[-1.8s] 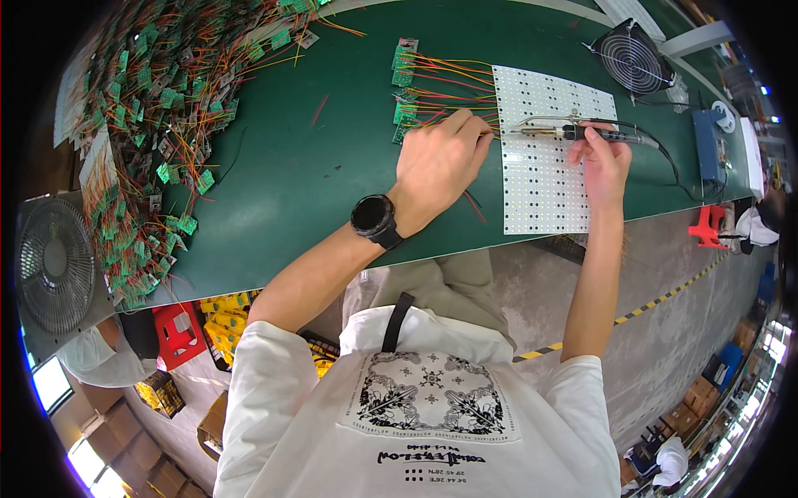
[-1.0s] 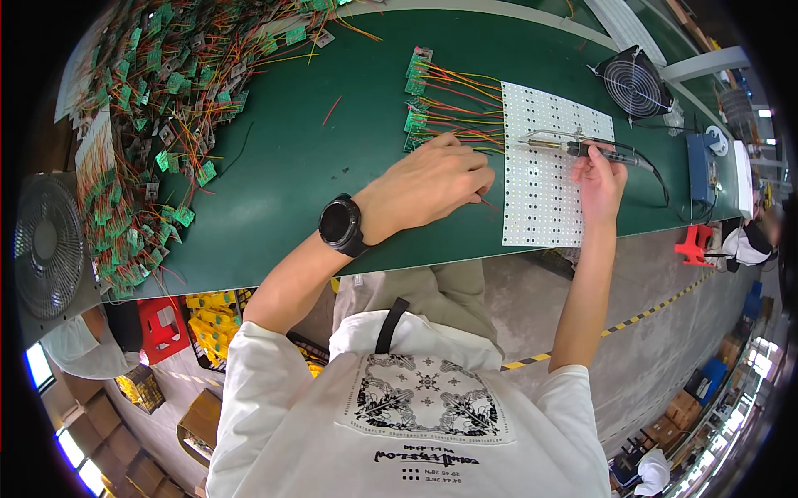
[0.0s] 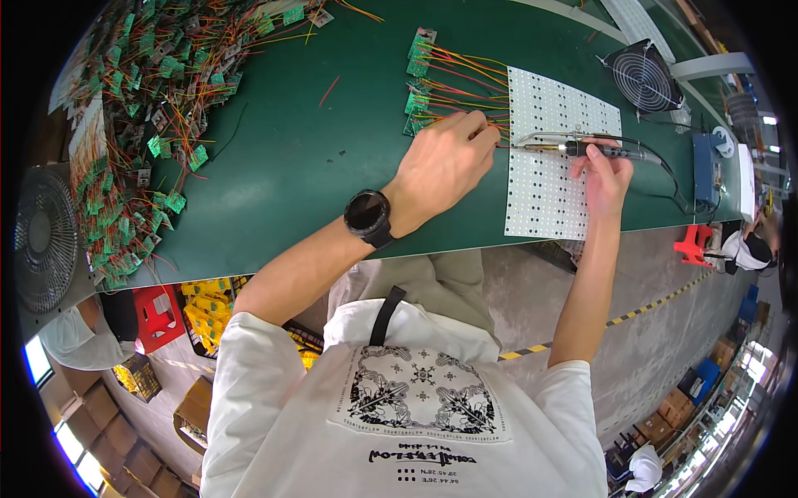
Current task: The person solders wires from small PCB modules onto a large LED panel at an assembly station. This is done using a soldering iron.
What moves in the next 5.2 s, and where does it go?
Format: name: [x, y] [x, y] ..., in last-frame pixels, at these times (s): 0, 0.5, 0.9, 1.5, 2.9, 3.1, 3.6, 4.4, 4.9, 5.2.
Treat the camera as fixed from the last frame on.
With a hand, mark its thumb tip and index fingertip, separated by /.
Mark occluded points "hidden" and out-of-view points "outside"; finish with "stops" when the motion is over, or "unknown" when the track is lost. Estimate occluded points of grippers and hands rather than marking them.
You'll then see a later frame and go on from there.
soldering iron: [580, 148] [578, 149] [578, 150] [577, 139] [606, 130] [602, 132] [603, 133] [608, 139] [598, 147] [579, 166]
green PCB module with wires: [197, 157] [197, 157] [197, 157] [197, 157] [219, 192] [222, 203] [410, 204] hidden hidden hidden
right hand: [591, 149]/[585, 140] [589, 148]/[584, 141] [589, 149]/[583, 140] [595, 141]/[588, 132] [617, 137]/[614, 134] [613, 136]/[609, 133] [614, 135]/[609, 134] [618, 141]/[615, 138] [614, 150]/[610, 145] [591, 166]/[587, 157]

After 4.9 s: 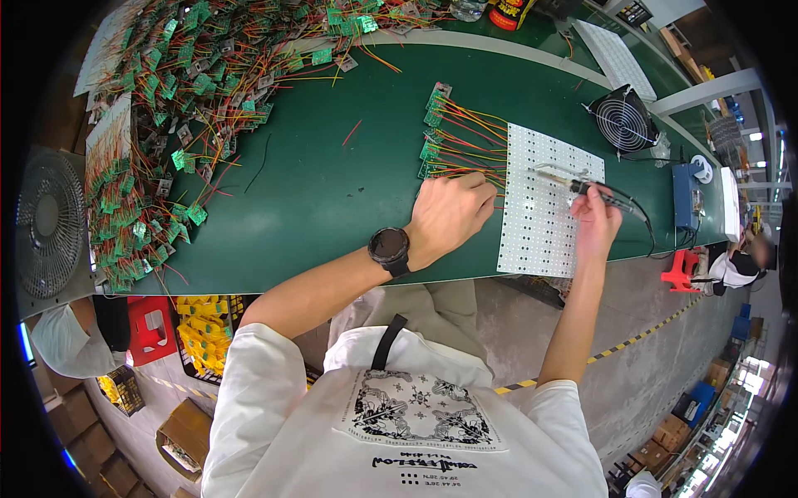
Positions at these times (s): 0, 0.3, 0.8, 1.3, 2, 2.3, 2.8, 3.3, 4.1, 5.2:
soldering iron: [582, 188] [565, 206] [564, 206] [573, 197] [573, 204] [567, 207] [565, 208] [565, 208] [571, 192] [603, 159]
white LED panel: [554, 203] [554, 203] [554, 203] [554, 203] [554, 203] [554, 203] [554, 203] [554, 203] [556, 207] [561, 179]
green PCB module with wires: hidden hidden hidden hidden [423, 187] [423, 186] [423, 186] [422, 187] [445, 196] [445, 196]
left hand: [487, 201]/[486, 197] [488, 202]/[486, 199] [489, 203]/[486, 201] [489, 203]/[487, 198] [496, 209]/[489, 204] [494, 208]/[486, 204] [491, 208]/[487, 202] [490, 209]/[485, 203] [506, 295]/[510, 268] [267, 120]/[266, 112]
right hand: [596, 190]/[593, 185] [576, 205]/[572, 198] [575, 205]/[570, 198] [584, 198]/[579, 191] [584, 202]/[579, 195] [578, 207]/[573, 198] [576, 208]/[571, 199] [575, 207]/[571, 199] [582, 193]/[578, 186] [614, 163]/[609, 161]

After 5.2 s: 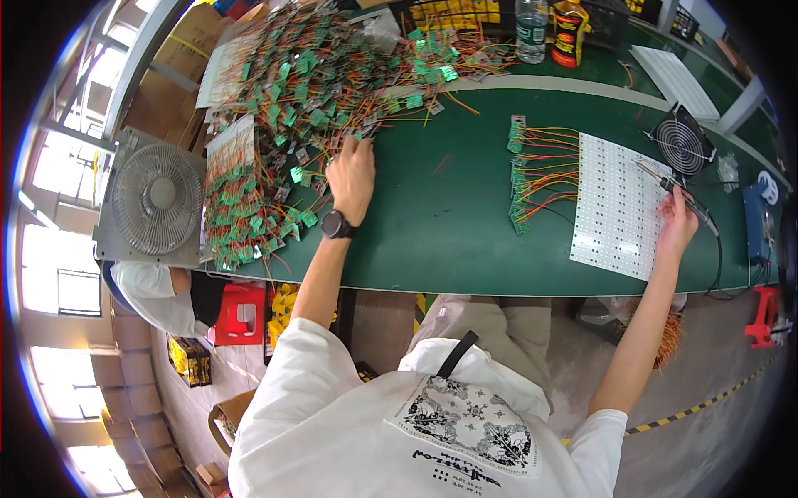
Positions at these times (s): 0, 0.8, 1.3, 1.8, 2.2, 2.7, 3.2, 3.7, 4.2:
soldering iron: [668, 186] [668, 187] [669, 188] [670, 188] [670, 190] [670, 190] [680, 192] [689, 188] [652, 216]
green PCB module with wires: hidden [431, 237] [516, 264] hidden hidden hidden hidden hidden hidden
left hand: [373, 151]/[372, 145] [430, 223]/[429, 218] [550, 263]/[553, 260] [548, 233]/[551, 228] [555, 226]/[560, 214] [557, 220]/[558, 212] stops
right hand: [678, 188]/[675, 187] [677, 189]/[674, 190] [676, 189]/[673, 190] [676, 188]/[673, 189] [678, 190]/[676, 189] [679, 191]/[678, 190] [686, 195]/[686, 194] [694, 193]/[692, 194] [665, 216]/[660, 208]

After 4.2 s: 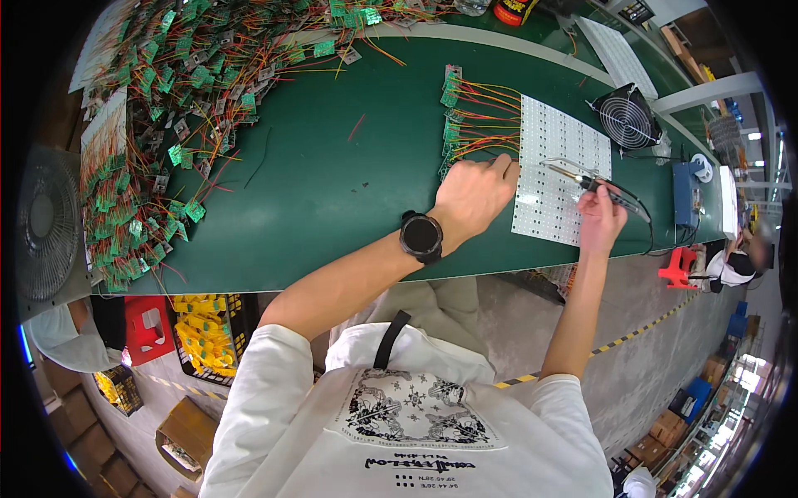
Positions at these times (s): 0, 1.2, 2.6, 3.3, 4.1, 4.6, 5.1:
soldering iron: [591, 186] hidden [580, 185] [574, 188] [573, 189] [576, 182] [571, 181]
left hand: [498, 186]/[500, 179] [492, 183]/[498, 178] [518, 192]/[506, 182] [504, 185]/[495, 176] [503, 184]/[495, 177] [506, 183]/[503, 173] [330, 107]/[324, 93]

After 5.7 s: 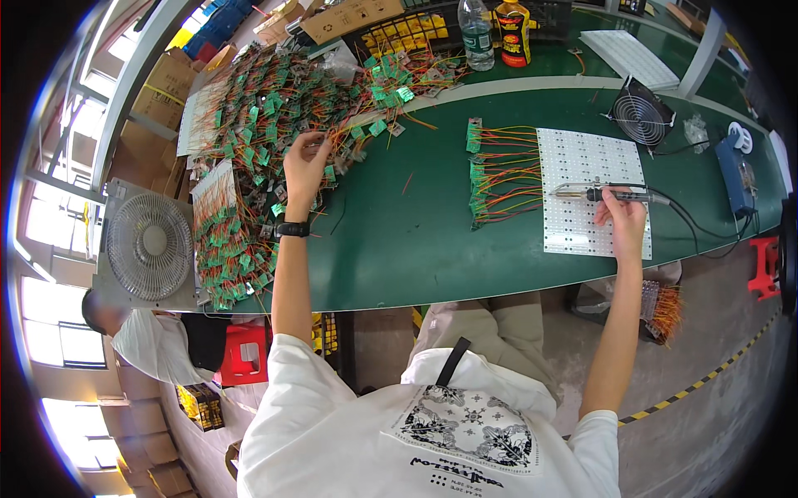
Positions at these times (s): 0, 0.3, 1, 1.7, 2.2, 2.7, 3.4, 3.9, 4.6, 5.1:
soldering iron: [598, 194] [600, 196] [600, 197] [607, 197] [612, 198] [614, 199] [604, 208] stops
green PCB module with wires: [312, 148] [315, 142] [446, 227] hidden hidden hidden hidden hidden [478, 215] [475, 209]
left hand: [328, 141]/[324, 137] [306, 145]/[318, 142] [442, 208]/[449, 205] [538, 219]/[542, 217] [531, 222]/[529, 224] [533, 221]/[531, 220] [530, 219]/[530, 217] [529, 219]/[529, 218] [547, 245]/[529, 243] [539, 231]/[522, 234]

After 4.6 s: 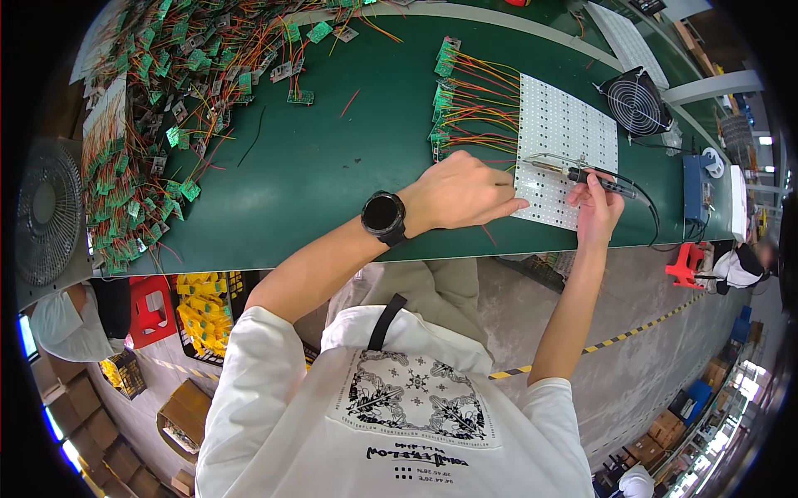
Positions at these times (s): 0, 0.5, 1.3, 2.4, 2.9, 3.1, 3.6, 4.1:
green PCB module with wires: [438, 156] [435, 147] hidden hidden hidden [434, 174] stops
green PCB module with wires: [301, 97] [301, 97] [301, 97] [301, 97] [301, 97] [301, 97] [297, 119] [288, 183]
left hand: [519, 207]/[493, 198] [513, 191]/[488, 188] [499, 175]/[494, 170] [499, 172]/[493, 167] [506, 171]/[507, 155] [413, 113]/[406, 98] [296, 107]/[289, 99] [283, 169]/[288, 159]

